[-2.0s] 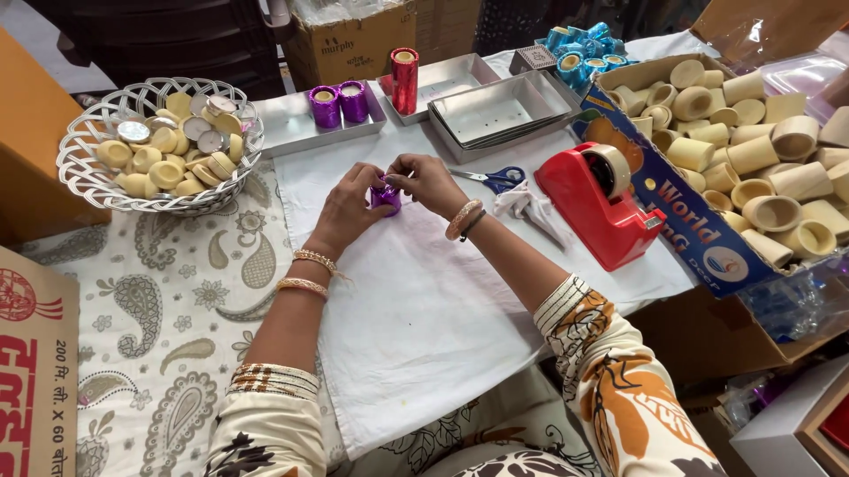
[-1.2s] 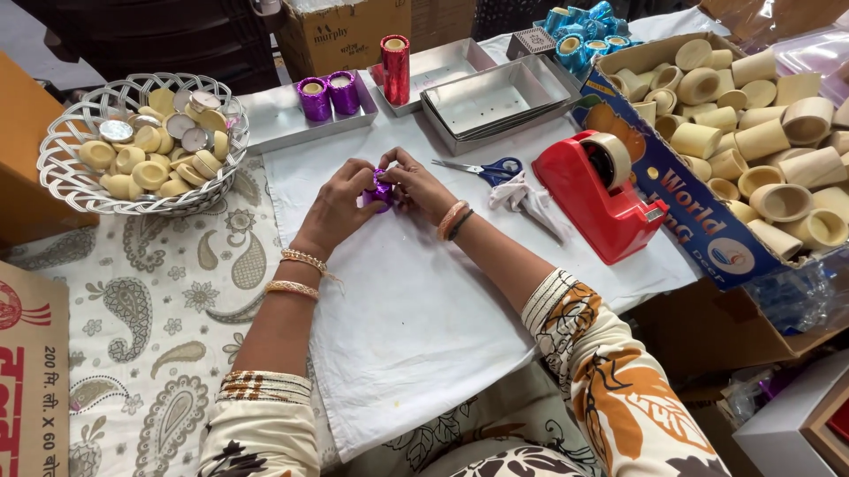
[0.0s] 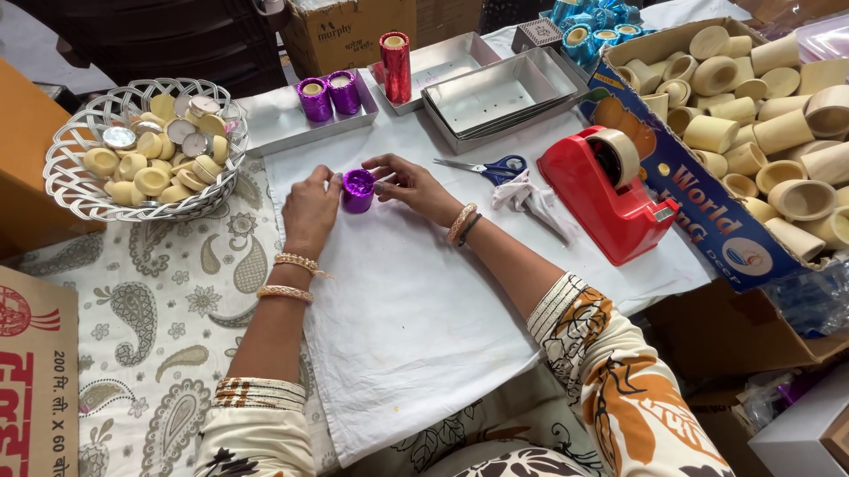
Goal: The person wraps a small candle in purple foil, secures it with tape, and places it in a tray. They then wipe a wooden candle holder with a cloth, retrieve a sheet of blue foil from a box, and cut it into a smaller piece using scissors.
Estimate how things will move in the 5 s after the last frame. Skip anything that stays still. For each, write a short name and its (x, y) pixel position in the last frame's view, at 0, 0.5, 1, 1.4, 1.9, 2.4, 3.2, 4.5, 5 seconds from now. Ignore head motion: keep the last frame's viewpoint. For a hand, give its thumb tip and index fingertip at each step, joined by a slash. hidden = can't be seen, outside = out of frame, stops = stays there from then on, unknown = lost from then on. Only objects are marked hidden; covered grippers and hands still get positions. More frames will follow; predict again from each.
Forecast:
small white tealight candle: hidden hidden hidden hidden hidden (181, 153) (337, 191) (349, 199) (349, 198)
left hand: (339, 176)/(332, 183) (340, 178)/(340, 174) (340, 183)/(347, 189) (329, 181)/(330, 182) (201, 169)/(183, 166) (188, 156)/(175, 142) (337, 194)/(326, 183) (347, 217)/(348, 200) (341, 212)/(338, 202)
right hand: (375, 187)/(363, 166) (379, 182)/(369, 166) (382, 184)/(374, 173) (378, 188)/(371, 177) (372, 196)/(368, 189) stops

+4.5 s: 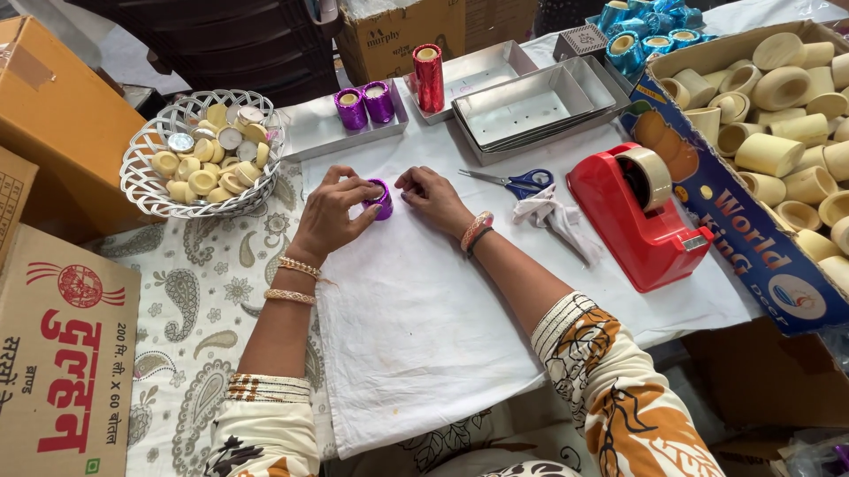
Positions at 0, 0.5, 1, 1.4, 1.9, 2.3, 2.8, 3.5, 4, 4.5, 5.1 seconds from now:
purple foil-wrapped candle holder: (378, 200) (378, 200) (378, 200) (374, 197) (318, 123) (331, 115) stops
small white tealight candle: (373, 192) (372, 191) (372, 191) (371, 191) (315, 119) (330, 107) (323, 106) stops
wooden candle holder with ringed top: hidden hidden hidden hidden hidden hidden hidden hidden hidden (685, 71) (387, 227)
left hand: (378, 209)/(379, 193) (372, 204)/(370, 195) (372, 205)/(366, 197) (385, 214)/(365, 159) (337, 135)/(303, 85) (338, 123)/(307, 74) (335, 127)/(301, 80) (399, 242)/(390, 205) (400, 240)/(392, 203) (396, 240)/(393, 212) (400, 232)/(398, 208)
right hand: (403, 195)/(399, 188) (402, 196)/(398, 188) (402, 195)/(399, 188) (401, 196)/(398, 187) (403, 197)/(399, 191) (408, 201)/(403, 193) (407, 202)/(404, 195) (407, 203)/(401, 186) (740, 115)/(764, 95) (663, 87)/(705, 52) (448, 208)/(448, 178)

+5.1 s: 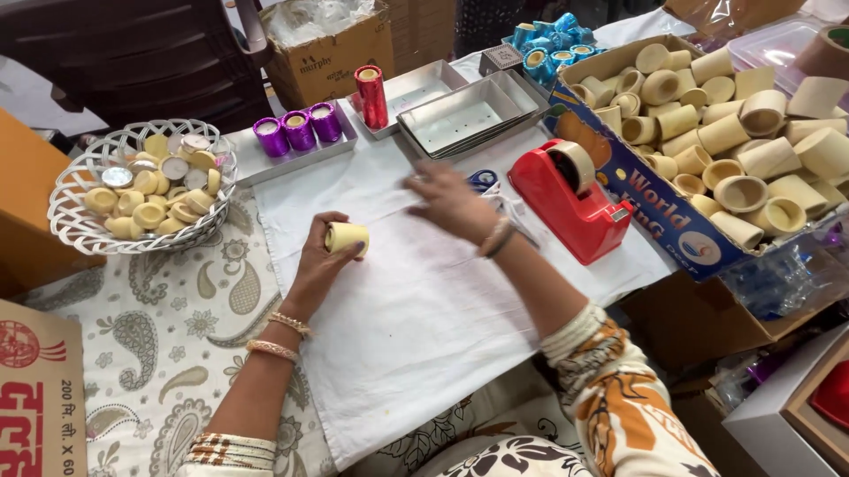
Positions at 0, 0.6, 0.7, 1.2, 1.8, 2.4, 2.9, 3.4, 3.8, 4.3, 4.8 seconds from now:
small white wiping cloth: (504, 205) (476, 159) (418, 181) (355, 215) (377, 229) (396, 240) (396, 240) (396, 240) (396, 240) (371, 209) (347, 230)
wooden candle holder with ringed top: (346, 240) (344, 233) (340, 233) (332, 236) (355, 229) (630, 60) (618, 69) stops
hollow wooden candle holder: hidden hidden hidden hidden hidden hidden hidden (571, 79) (341, 233) (335, 230) (333, 240)
left hand: (360, 244)/(354, 221) (368, 248)/(345, 220) (367, 246)/(344, 221) (358, 247)/(333, 219) (362, 255)/(330, 205) (364, 255)/(351, 213) (364, 256)/(355, 218) (367, 255)/(361, 216) (366, 250)/(340, 203) (351, 242)/(331, 216) (344, 243)/(331, 221)
right hand: (405, 215)/(401, 186) (456, 129)/(460, 111) (398, 160)/(393, 142) (367, 216)/(355, 214) (355, 249)/(343, 210) (621, 42)/(648, 27) (648, 134)/(677, 95) (577, 58)/(574, 63) (336, 218)/(342, 208) (374, 209)/(367, 198) (343, 237)/(346, 207)

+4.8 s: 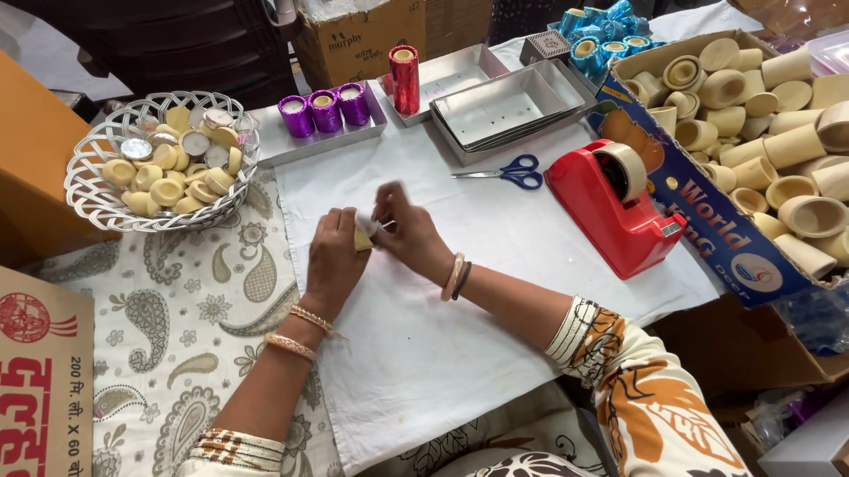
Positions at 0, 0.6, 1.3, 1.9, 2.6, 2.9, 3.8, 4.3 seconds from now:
small white wiping cloth: (374, 225) (380, 229) (415, 182) (374, 209) (416, 230) (481, 213) (475, 212) (462, 224)
hollow wooden candle holder: (359, 235) (358, 230) (354, 214) (369, 209) (361, 208) (367, 216) (362, 214) (359, 213)
blue-handled scissors: (505, 174) (505, 174) (505, 174) (505, 174) (505, 174) (505, 174) (520, 202) (537, 201)
left hand: (370, 238)/(359, 215) (363, 234)/(353, 214) (379, 223)/(355, 195) (365, 217)/(369, 205) (377, 222)/(361, 213) (373, 224)/(363, 215) (371, 229)/(361, 212) (362, 229)/(350, 203)
right hand: (370, 232)/(376, 202) (372, 231)/(377, 205) (416, 179)/(409, 168) (387, 194)/(364, 187) (402, 202)/(412, 219) (475, 172)/(486, 176) (511, 196)/(524, 178) (454, 230)/(441, 206)

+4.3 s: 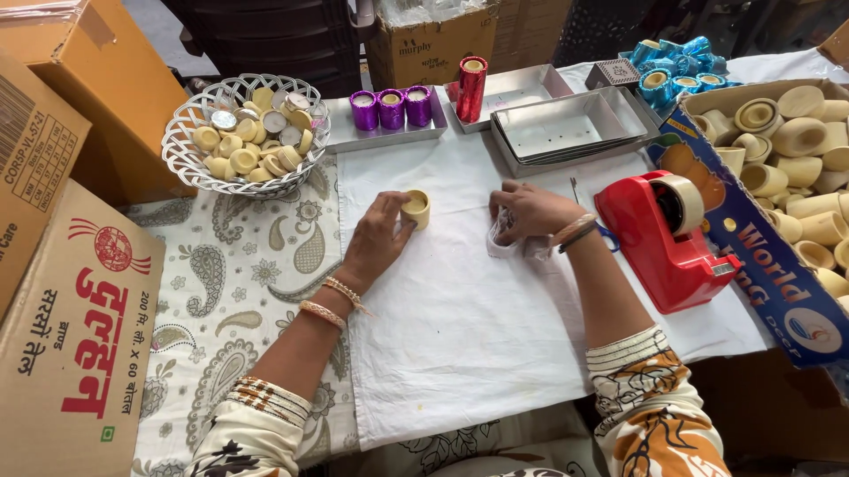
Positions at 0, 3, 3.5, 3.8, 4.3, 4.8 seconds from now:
small white wiping cloth: (511, 235) (548, 246) (584, 253) stops
hollow wooden candle holder: (414, 209) (440, 238) stops
right hand: (502, 240)/(492, 215) (507, 206)/(505, 202) (506, 222)/(509, 196) (422, 190)/(410, 155) outside outside

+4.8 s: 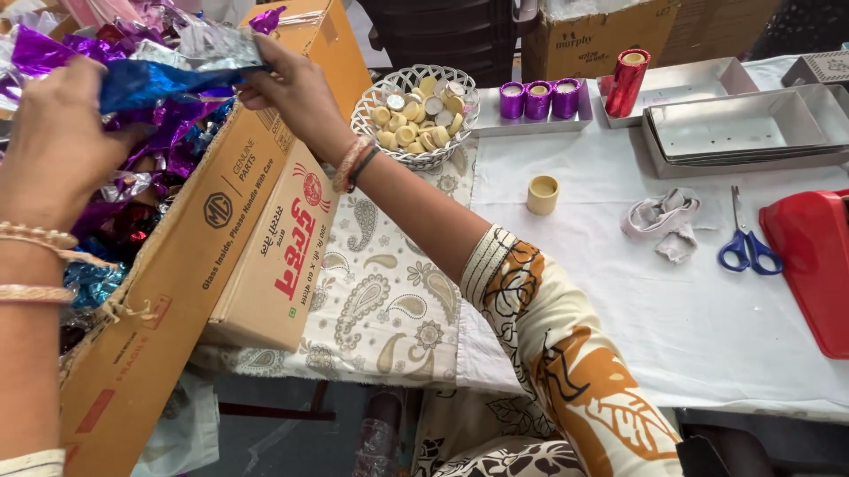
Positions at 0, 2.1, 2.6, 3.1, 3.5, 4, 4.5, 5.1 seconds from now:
blue foil sheet: (175, 77) (548, 230) (547, 227) (559, 216) (568, 211) (555, 159) (553, 169) (562, 146)
right hand: (245, 72)/(235, 40) (562, 185)/(564, 184) (562, 183)/(564, 181) (580, 172)/(586, 163) (602, 158)/(603, 167) (602, 167)/(605, 153) (619, 151)/(628, 141) (650, 135)/(635, 135)

